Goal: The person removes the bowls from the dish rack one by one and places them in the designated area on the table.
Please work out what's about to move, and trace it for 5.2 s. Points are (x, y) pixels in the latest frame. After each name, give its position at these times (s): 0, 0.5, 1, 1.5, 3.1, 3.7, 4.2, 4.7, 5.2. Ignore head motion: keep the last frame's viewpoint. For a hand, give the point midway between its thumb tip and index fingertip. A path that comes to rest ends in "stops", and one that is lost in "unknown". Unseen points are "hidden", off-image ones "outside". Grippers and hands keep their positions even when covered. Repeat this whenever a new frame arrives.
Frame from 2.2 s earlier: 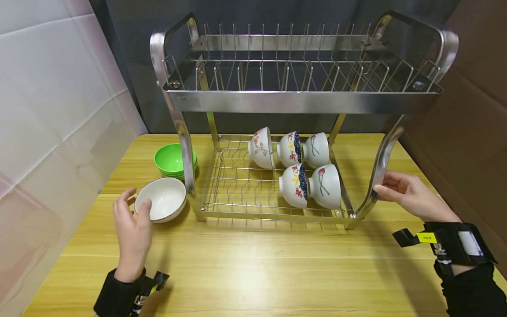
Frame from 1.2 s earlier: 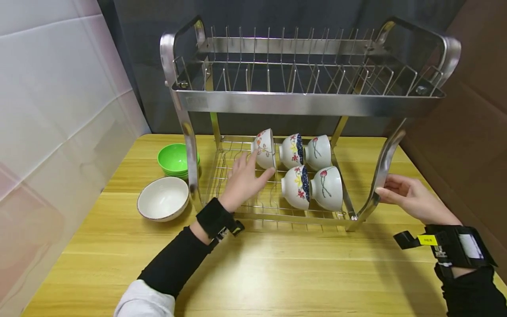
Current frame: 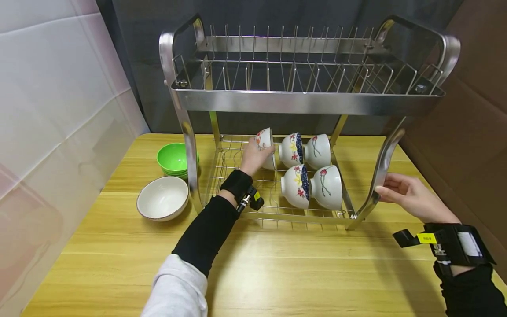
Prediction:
white bowl with orange flowers: (265, 148) (263, 144) (264, 139) (261, 145) (133, 187) (158, 189) (161, 188) stops
left hand: (272, 143) (270, 141) (267, 135) (256, 142) (116, 189) (142, 189) (147, 190) (145, 193) (142, 193)

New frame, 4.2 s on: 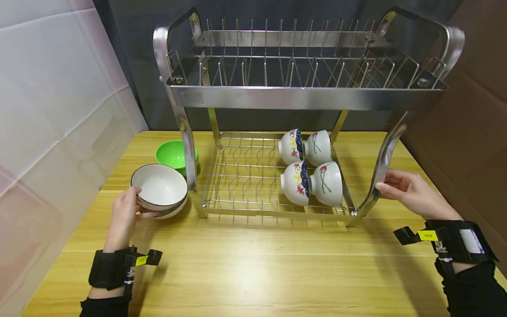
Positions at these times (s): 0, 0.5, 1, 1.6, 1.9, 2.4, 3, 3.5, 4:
white bowl with orange flowers: (159, 187) (159, 188) (158, 191) (160, 192) (160, 193) (165, 197) stops
left hand: (146, 188) (144, 191) (141, 191) (141, 197) (142, 199) (136, 175) (191, 159) (201, 172) (199, 171)
right hand: (380, 186) (379, 187) (380, 186) (379, 186) (380, 185) (380, 186) (380, 184) (381, 183) (389, 177)

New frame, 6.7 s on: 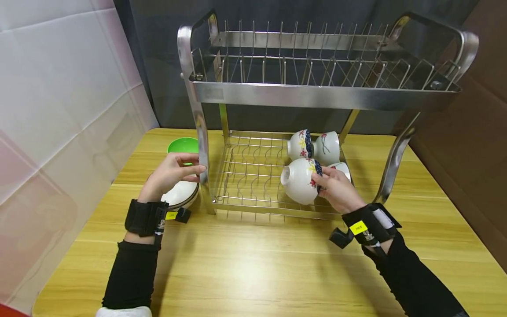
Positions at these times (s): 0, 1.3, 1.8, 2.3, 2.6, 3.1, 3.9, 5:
blue-rimmed floral bowl: (302, 180) (330, 215) (393, 241) (425, 233) (411, 204) (388, 175) (383, 172) (383, 172)
right hand: (317, 170) (348, 235) (416, 274) (442, 257) (424, 223) (401, 199) (388, 190) (405, 200)

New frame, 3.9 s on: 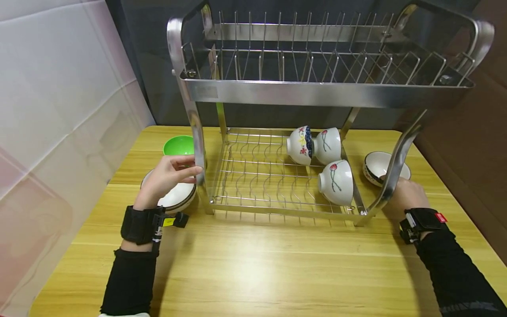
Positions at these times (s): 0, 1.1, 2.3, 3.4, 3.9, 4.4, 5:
blue-rimmed floral bowl: (300, 145) (300, 145) (300, 145) (300, 145) (300, 144) (299, 139) (286, 140)
right hand: (390, 187) (408, 198) (310, 162) (311, 142) (310, 141) (312, 130) (296, 140)

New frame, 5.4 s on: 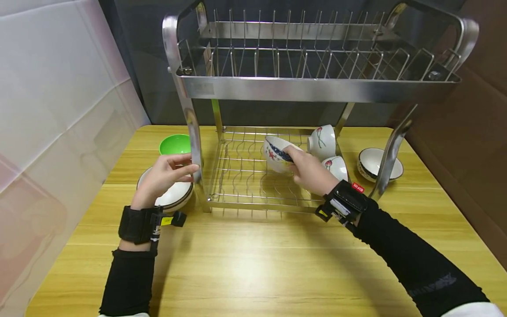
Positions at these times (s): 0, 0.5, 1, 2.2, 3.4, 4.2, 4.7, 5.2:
blue-rimmed floral bowl: (281, 154) (306, 183) (352, 216) (402, 166) (383, 164) stops
right hand: (292, 162) (320, 202) (372, 245) (408, 186) (392, 184) (398, 172) (403, 210) (347, 224)

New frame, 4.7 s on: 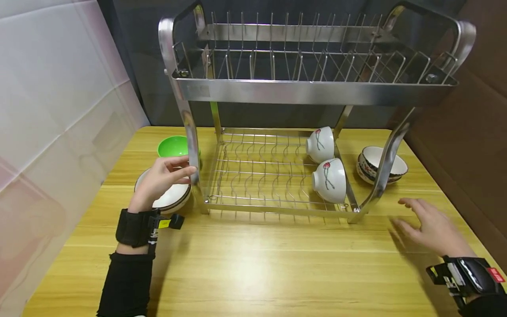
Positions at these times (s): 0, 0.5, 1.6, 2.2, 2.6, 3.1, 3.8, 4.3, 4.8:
white bowl with red tulip: (330, 180) (330, 180) (329, 179) (329, 177) (325, 177) (326, 181) (357, 220) (401, 241) (407, 213)
right hand: (401, 212) (346, 227) (343, 174) (344, 171) (342, 171) (340, 188) (372, 241) (418, 264) (414, 228)

